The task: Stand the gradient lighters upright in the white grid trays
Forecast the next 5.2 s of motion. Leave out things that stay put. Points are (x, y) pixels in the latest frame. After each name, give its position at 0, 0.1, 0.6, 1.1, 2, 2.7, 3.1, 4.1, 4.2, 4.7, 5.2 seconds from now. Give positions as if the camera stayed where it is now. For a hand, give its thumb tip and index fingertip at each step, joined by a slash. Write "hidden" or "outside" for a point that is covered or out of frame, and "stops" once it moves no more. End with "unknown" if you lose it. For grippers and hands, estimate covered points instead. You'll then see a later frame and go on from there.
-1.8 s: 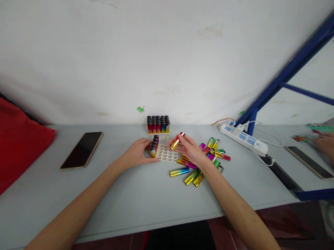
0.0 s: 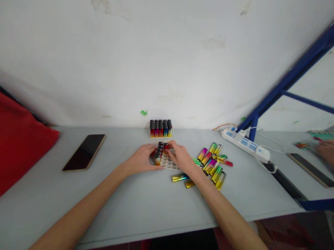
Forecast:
magenta-gold gradient lighter: (202, 154) (202, 154) (202, 151) (202, 149) (189, 144) (184, 147) (177, 146) (164, 147) stops
green-gold gradient lighter: (212, 148) (212, 148) (212, 148) (212, 148) (212, 148) (212, 148) (212, 148) hidden hidden (204, 135) (197, 140)
right hand: (166, 151)/(164, 147) (166, 151)/(164, 148) (199, 144)/(203, 143) (199, 148)/(202, 144) (181, 138)/(185, 150) (177, 146)/(182, 154) (174, 145)/(175, 152) (199, 136)/(199, 140) (208, 137)/(209, 139) (202, 138)/(200, 135) unknown

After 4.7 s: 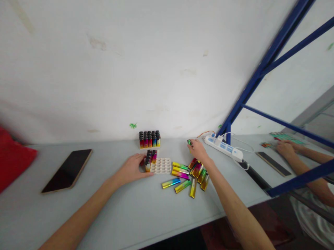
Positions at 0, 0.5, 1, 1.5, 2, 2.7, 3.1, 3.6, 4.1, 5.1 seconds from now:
green-gold gradient lighter: (190, 143) (183, 147) (175, 153) (161, 161) (156, 162) (154, 160) stops
silver-gold gradient lighter: (201, 154) (201, 154) (201, 154) (201, 154) (201, 154) (203, 152) (185, 149) (161, 153) (168, 156) (162, 165)

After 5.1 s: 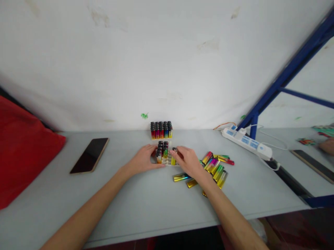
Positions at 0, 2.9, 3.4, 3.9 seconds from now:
silver-gold gradient lighter: (173, 157) (165, 155) (165, 155) hidden
red-gold gradient lighter: (207, 158) hidden (174, 155) (166, 157)

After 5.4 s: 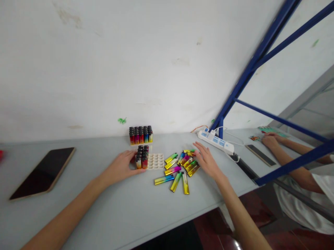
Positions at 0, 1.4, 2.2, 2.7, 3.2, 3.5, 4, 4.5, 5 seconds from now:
silver-gold gradient lighter: (185, 183) (185, 178) (154, 146) (159, 148) (155, 152) (153, 151) stops
blue-gold gradient lighter: (164, 179) (164, 179) (164, 179) (164, 179) (164, 179) (164, 179) (164, 179) (160, 173) (163, 143)
right hand: (193, 152)/(189, 145) (184, 182)/(184, 170) (147, 145)/(153, 153) (154, 149)/(160, 157) (152, 149)/(157, 155) (152, 153)/(153, 155) (157, 157)/(157, 155) (155, 177)/(156, 172) (163, 143)/(166, 142)

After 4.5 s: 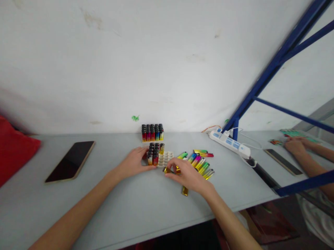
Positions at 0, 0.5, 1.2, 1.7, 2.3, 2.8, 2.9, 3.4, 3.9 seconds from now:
blue-gold gradient lighter: (170, 170) (174, 140) (177, 149) (173, 148) (165, 151) (161, 150) stops
green-gold gradient lighter: (182, 156) (182, 156) (182, 156) (182, 156) (182, 156) (182, 156) (182, 156) (180, 153) (189, 143)
right hand: (165, 174)/(166, 169) (175, 141)/(177, 140) (169, 145)/(176, 155) (167, 146)/(170, 154) (161, 152)/(164, 156) (185, 146)/(184, 149) (188, 149)/(187, 148) (184, 155)/(185, 154) (191, 136)/(187, 137)

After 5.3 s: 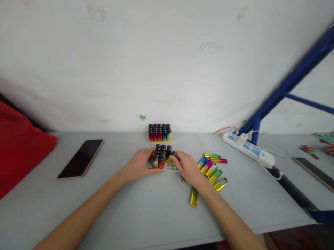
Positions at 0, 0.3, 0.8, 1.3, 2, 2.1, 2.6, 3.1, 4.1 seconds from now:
green-gold gradient lighter: (215, 176) (215, 176) (215, 176) (215, 176) (198, 147) (190, 143) (181, 153) (183, 155) (171, 159)
right hand: (170, 155)/(174, 162) (168, 159)/(170, 160) (217, 151)/(216, 151) (210, 175)/(218, 167) (196, 143)/(196, 133) (186, 140)/(185, 135) (177, 148)/(180, 162) (182, 145)/(182, 160) (168, 159)/(169, 160)

